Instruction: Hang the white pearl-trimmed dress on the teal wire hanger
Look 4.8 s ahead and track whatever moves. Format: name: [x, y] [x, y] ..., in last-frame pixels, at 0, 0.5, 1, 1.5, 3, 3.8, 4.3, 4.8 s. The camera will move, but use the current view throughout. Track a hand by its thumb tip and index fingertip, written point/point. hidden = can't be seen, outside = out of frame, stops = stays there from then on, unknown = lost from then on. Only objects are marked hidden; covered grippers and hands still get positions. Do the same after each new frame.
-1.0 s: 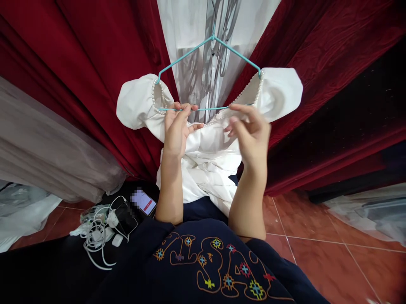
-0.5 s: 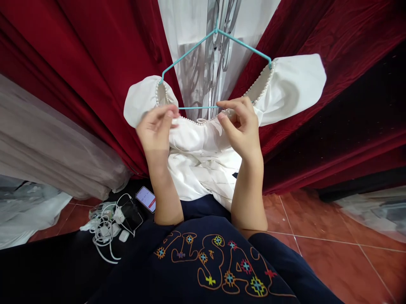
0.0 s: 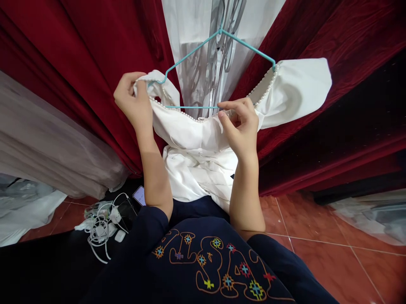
white pearl-trimmed dress: [200, 150] [201, 158] [206, 161] [208, 165] [199, 162] [195, 163] [198, 163] [208, 164]
teal wire hanger: [213, 107] [210, 106] [207, 105] [216, 105] [220, 105] [217, 105] [217, 104] [221, 103]
left hand: [136, 84]/[141, 79] [170, 106]/[168, 105] [165, 95]/[173, 104] [171, 99]/[175, 105] unknown
right hand: [219, 111]/[216, 107] [219, 106]/[215, 105] [256, 85]/[263, 69] [282, 112]/[293, 115] [236, 101]/[236, 110] [232, 101]/[233, 110] [230, 100]/[232, 110] [245, 110]/[252, 102]

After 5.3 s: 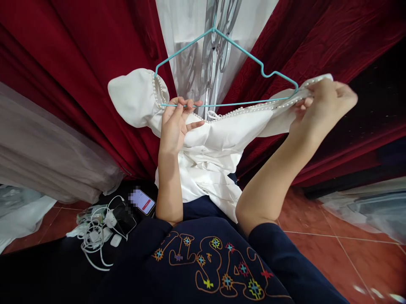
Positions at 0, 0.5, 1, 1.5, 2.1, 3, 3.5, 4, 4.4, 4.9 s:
white pearl-trimmed dress: [207, 159] [208, 154] [205, 154] [199, 155] [196, 151] [200, 161] [205, 161] [207, 168] [206, 172] [199, 169]
teal wire hanger: [213, 106] [209, 106] [209, 106] [209, 106] [208, 105] [202, 105] [200, 104] [205, 104] [207, 105] [223, 102]
left hand: [185, 99]/[185, 105] [184, 100]/[185, 105] [182, 101]/[184, 104] [152, 89]/[127, 76] [115, 81]/[117, 69] [181, 105]/[179, 96] [184, 104]/[187, 107] [185, 104]/[188, 107] [192, 107]/[195, 110] [153, 117]/[154, 115]

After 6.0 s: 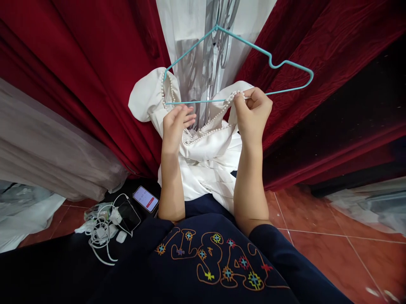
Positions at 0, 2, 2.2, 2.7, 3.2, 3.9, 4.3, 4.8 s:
white pearl-trimmed dress: [206, 160] [203, 152] [199, 149] [196, 148] [195, 153] [204, 155] [206, 154] [205, 159]
teal wire hanger: [217, 101] [208, 103] [209, 103] [209, 103] [207, 104] [208, 100] stops
left hand: [184, 100]/[188, 107] [176, 100]/[183, 105] [159, 101]/[163, 102] [146, 85]/[148, 79] [134, 117]/[136, 112] [176, 110]/[178, 105] [171, 109]/[179, 109] [170, 110]/[179, 110]
right hand: [236, 88]/[237, 102] [216, 112]/[214, 101] [215, 109]/[212, 103] [212, 102]/[212, 104] [210, 101]/[212, 102] [231, 92]/[228, 85] [260, 76]/[253, 65] [293, 92]/[294, 94]

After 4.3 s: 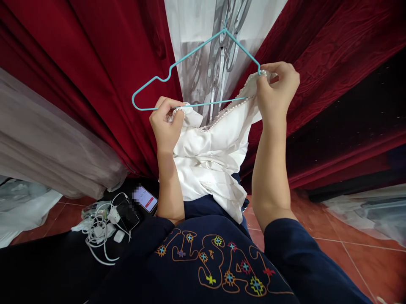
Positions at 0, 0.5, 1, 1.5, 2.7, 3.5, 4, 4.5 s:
white pearl-trimmed dress: [208, 156] [207, 161] [208, 170] [198, 166] [208, 163] [209, 150] stops
teal wire hanger: [213, 103] [213, 103] [216, 105] [224, 105] [219, 104] [217, 103] stops
left hand: [176, 110]/[184, 110] [175, 111]/[184, 111] [180, 114]/[188, 113] [149, 123]/[145, 123] [186, 96]/[192, 99] [191, 108]/[187, 105] [190, 104]/[183, 106] [189, 105]/[185, 108]
right hand: [263, 82]/[258, 70] [295, 99]/[296, 100] [240, 97]/[239, 98] [239, 101]/[239, 105] [234, 102]/[236, 106] [320, 84]/[325, 79] [304, 66]/[312, 58] [294, 57]/[306, 48]

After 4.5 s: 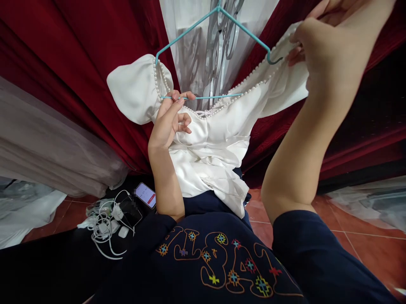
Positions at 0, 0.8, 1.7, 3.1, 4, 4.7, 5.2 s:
white pearl-trimmed dress: [208, 148] [204, 152] hidden [206, 150] [209, 164] [202, 157] [201, 154]
teal wire hanger: [214, 97] [217, 100] [205, 97] [202, 97] [218, 95] [225, 92] [222, 92]
left hand: [187, 98]/[183, 101] [191, 102]/[195, 108] unknown
right hand: [303, 36]/[319, 23] [220, 110]/[214, 98] [204, 119]/[200, 95] [282, 65]/[279, 51] [258, 86]/[254, 79] [264, 84]/[265, 93] [259, 85]/[258, 94]

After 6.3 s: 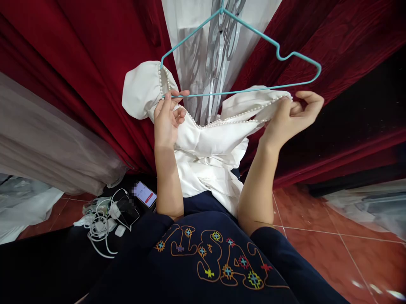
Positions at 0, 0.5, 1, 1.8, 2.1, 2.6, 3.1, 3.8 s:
white pearl-trimmed dress: [206, 156] [209, 147] [205, 148] [200, 149] [199, 148] [200, 147] [200, 152] [208, 153]
teal wire hanger: [222, 94] [220, 94] [214, 96] [217, 99] [217, 97] [218, 97] [215, 97] [207, 95]
left hand: [171, 88]/[177, 97] [172, 91]/[178, 100] [173, 96]/[180, 101] [166, 100]/[148, 90] [165, 87]/[159, 88] [152, 74]/[148, 74] [151, 109]/[152, 110] [175, 103]/[186, 100]
right hand: [285, 102]/[295, 97] [344, 30]/[364, 24] [250, 85]/[255, 75] [218, 112]/[220, 98] [218, 109]/[218, 97] [217, 94]/[219, 99] [214, 94]/[218, 98] [252, 71]/[262, 52]

